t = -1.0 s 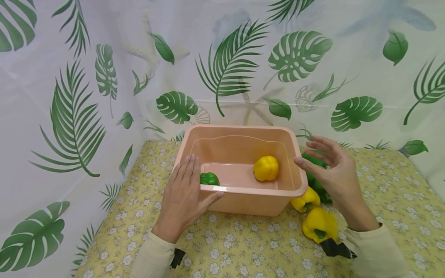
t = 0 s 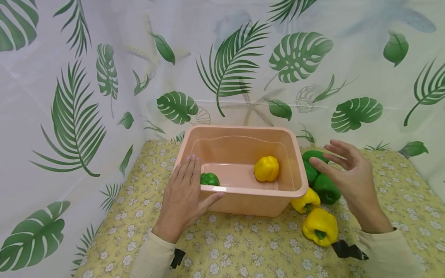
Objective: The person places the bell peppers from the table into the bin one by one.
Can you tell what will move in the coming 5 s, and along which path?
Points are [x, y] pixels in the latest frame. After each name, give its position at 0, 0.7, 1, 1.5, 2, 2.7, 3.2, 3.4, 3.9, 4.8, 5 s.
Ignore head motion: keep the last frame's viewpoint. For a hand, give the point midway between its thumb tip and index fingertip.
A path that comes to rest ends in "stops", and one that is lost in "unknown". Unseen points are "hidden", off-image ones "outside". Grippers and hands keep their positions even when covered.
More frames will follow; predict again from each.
right hand: [319, 149] [328, 153] [331, 155] [334, 157] [334, 160] [332, 166] [330, 169] [330, 171] [329, 174] [328, 177] [328, 178]

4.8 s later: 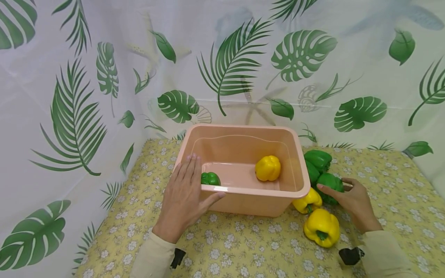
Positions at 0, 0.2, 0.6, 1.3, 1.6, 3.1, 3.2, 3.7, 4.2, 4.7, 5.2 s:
green bell pepper: [330, 188] [330, 188] [330, 188] [330, 188] [330, 188] [337, 185] [337, 185] [338, 180] [338, 172] [338, 166] [336, 161]
right hand: [331, 178] [331, 178] [330, 178] [330, 179] [331, 179] [338, 176] [339, 175] [339, 171] [340, 164] [339, 160] [337, 156]

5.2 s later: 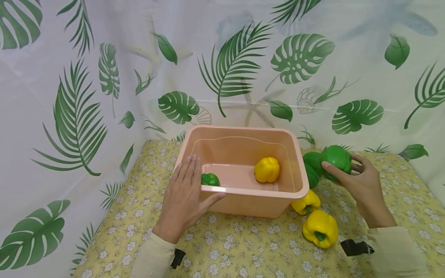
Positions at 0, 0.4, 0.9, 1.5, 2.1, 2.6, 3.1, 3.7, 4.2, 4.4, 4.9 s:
green bell pepper: [334, 162] [331, 160] [327, 156] [323, 153] [320, 151] [319, 148] [316, 150] [312, 150] [310, 150] [310, 151] [275, 168]
right hand: [335, 157] [333, 155] [331, 153] [328, 149] [325, 147] [323, 146] [321, 147] [317, 146] [315, 146] stops

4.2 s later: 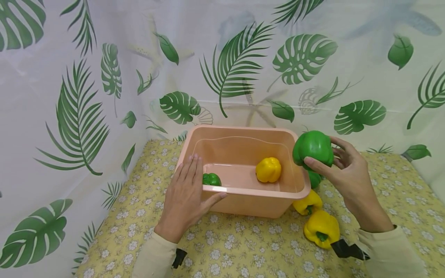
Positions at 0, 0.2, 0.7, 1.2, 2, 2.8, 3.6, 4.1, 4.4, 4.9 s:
green bell pepper: [313, 151] [313, 151] [278, 168] [240, 182] stops
right hand: [317, 146] [318, 147] [316, 148] [318, 147] [326, 148] [334, 155] [334, 168] [333, 175] [330, 180] [325, 191]

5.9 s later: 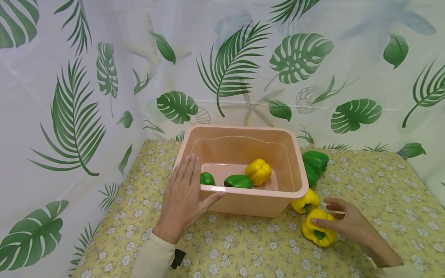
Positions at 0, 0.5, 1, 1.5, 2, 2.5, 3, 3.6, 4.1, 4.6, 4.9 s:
yellow bell pepper: [319, 228] [319, 228] [319, 227] [319, 227] [319, 228] [319, 227] [320, 227] [325, 223] [328, 214] [330, 203] [329, 197]
right hand: [317, 200] [315, 203] [314, 206] [314, 207] [314, 209] [314, 210] [316, 209] [322, 205] [325, 197] [327, 188] [327, 182]

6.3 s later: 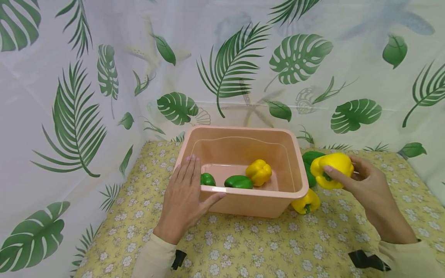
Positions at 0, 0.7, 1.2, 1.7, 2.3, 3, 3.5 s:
yellow bell pepper: [332, 171] [326, 164] [322, 160] [316, 157] [310, 156] [306, 155] [305, 155]
right hand: [332, 160] [328, 155] [324, 151] [318, 149] [312, 147] [308, 147] [307, 147]

